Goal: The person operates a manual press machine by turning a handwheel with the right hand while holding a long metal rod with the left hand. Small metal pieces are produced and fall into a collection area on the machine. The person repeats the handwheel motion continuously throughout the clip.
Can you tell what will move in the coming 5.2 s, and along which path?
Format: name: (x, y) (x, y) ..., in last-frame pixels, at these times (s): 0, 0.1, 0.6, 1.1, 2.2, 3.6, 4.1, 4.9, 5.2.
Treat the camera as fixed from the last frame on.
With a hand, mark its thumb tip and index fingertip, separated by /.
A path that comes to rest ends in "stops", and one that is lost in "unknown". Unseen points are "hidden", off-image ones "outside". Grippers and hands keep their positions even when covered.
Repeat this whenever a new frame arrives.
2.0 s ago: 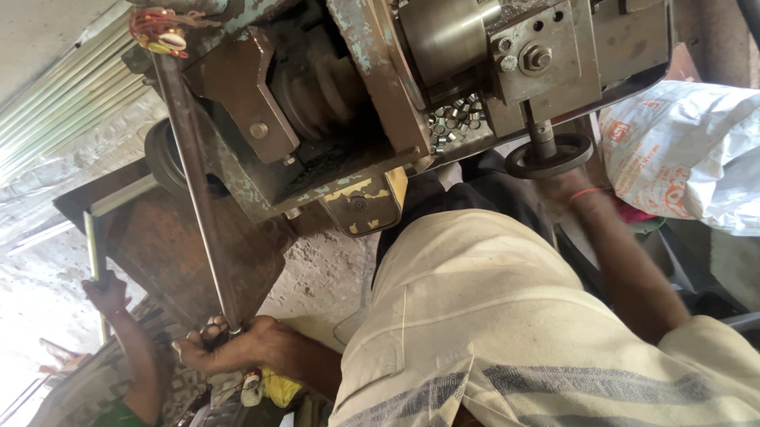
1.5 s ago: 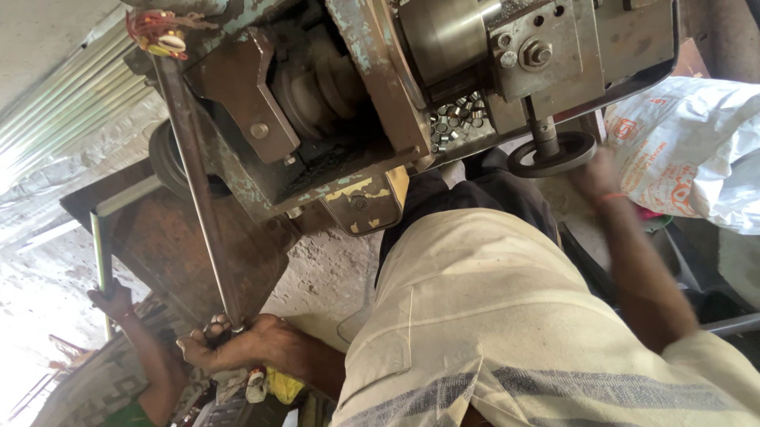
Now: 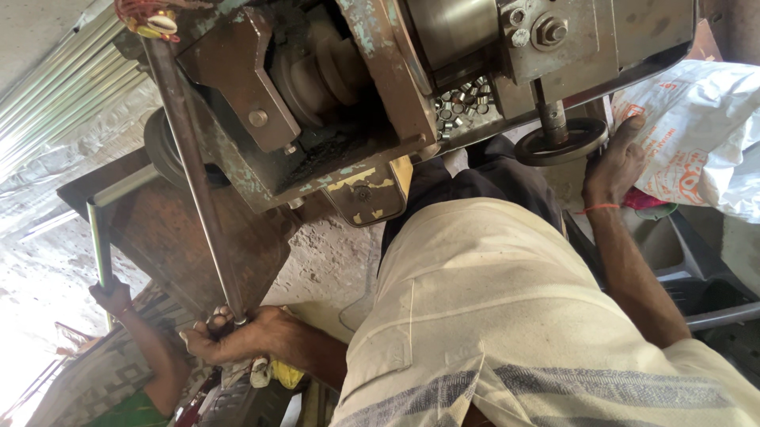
right hand: (639, 120)/(599, 159) (640, 122)/(597, 158) (562, 146)/(556, 169) (541, 178)/(533, 179) (556, 152)/(545, 165) (568, 144)/(569, 150) (549, 145)/(553, 137) (613, 125)/(576, 140) (631, 113)/(598, 155)

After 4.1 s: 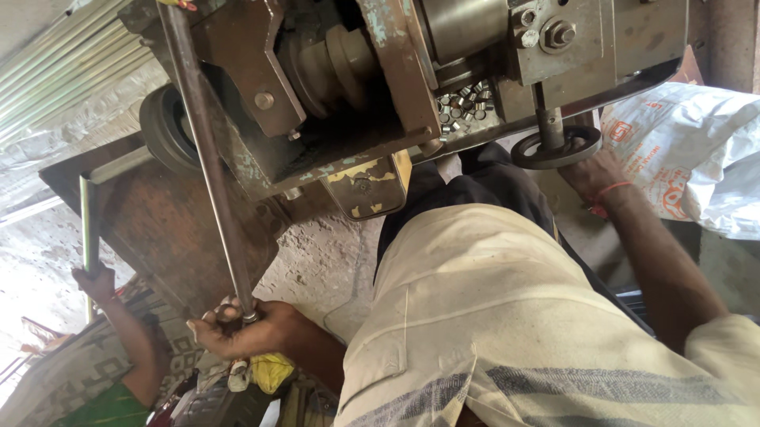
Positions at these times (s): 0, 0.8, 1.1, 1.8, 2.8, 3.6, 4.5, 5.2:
right hand: (548, 155)/(551, 148) (613, 135)/(575, 149) (629, 126)/(595, 165) (536, 154)/(543, 160) (574, 153)/(569, 143) (635, 125)/(591, 156) (543, 152)/(550, 164) (528, 176)/(534, 170)

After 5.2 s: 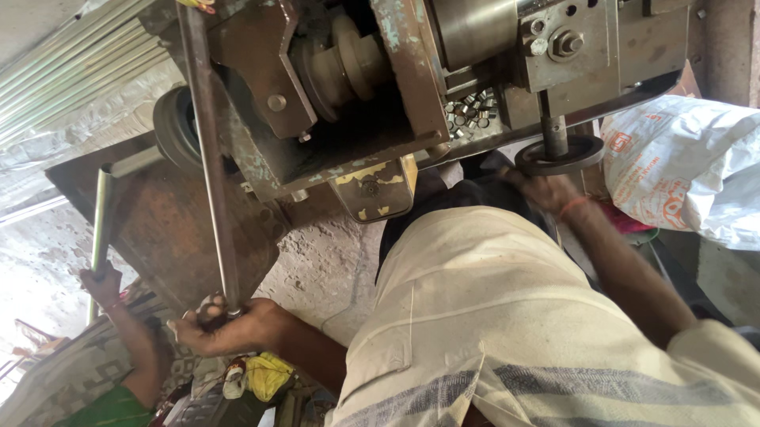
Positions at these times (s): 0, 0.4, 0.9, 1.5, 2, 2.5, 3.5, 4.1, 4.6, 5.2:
left hand: (175, 327)/(194, 319) (170, 327)/(189, 320) (173, 322)/(195, 316) (176, 324)/(197, 319) (174, 324)/(195, 318) (173, 323)/(193, 318) (170, 324)/(192, 317) (169, 323)/(190, 317) (190, 326)/(206, 315) (166, 327)/(186, 319)
right hand: (525, 181)/(531, 175) (531, 174)/(532, 165) (630, 129)/(594, 164) (564, 156)/(558, 187) (546, 186)/(542, 189) (520, 178)/(529, 175) (630, 128)/(594, 160) (529, 156)/(536, 168) (543, 168)/(542, 159) (543, 165)/(548, 164)

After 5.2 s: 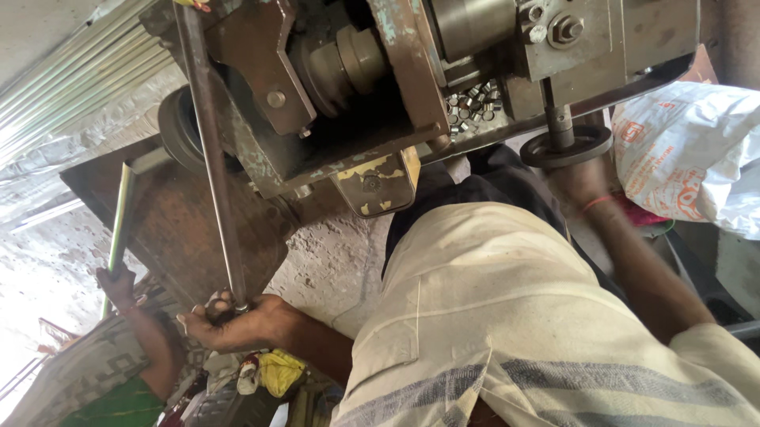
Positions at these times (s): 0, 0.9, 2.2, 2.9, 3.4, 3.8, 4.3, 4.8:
right hand: (555, 160)/(560, 158) (646, 114)/(610, 147) (546, 176)/(540, 172) (639, 125)/(596, 142) (642, 114)/(604, 151) (543, 156)/(544, 175) (541, 186)/(523, 173) (545, 177)/(540, 168)

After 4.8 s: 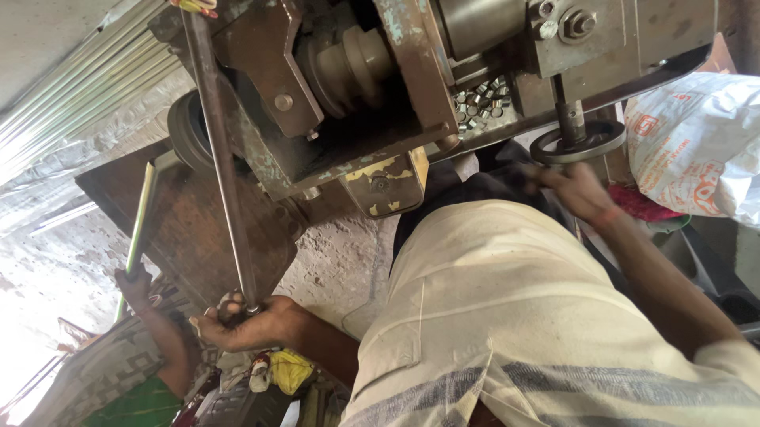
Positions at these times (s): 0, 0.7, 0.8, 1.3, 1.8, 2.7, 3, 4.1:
right hand: (547, 175)/(543, 166) (645, 123)/(601, 136) (647, 116)/(604, 141) (651, 109)/(613, 152) (565, 144)/(572, 156) (579, 158)/(571, 148) (571, 150)/(560, 165) (538, 155)/(545, 169)

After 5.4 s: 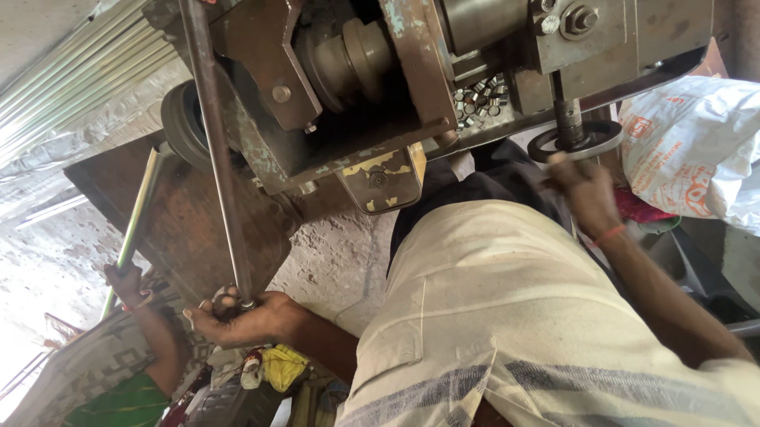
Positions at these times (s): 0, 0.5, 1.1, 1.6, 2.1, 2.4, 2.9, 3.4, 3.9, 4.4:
left hand: (189, 314)/(211, 311) (192, 314)/(211, 309) (187, 314)/(210, 310) (196, 318)/(217, 312) (188, 318)/(209, 315) (187, 315)/(209, 311) (191, 316)/(211, 311) (192, 317)/(211, 311) (190, 319)/(213, 315) (200, 327)/(212, 310)
right hand: (556, 154)/(547, 167) (655, 119)/(612, 151) (527, 165)/(535, 165) (551, 175)/(551, 170) (572, 163)/(567, 149) (536, 163)/(540, 163) (645, 118)/(604, 156) (650, 114)/(613, 155) (535, 159)/(550, 176) (552, 168)/(551, 159)

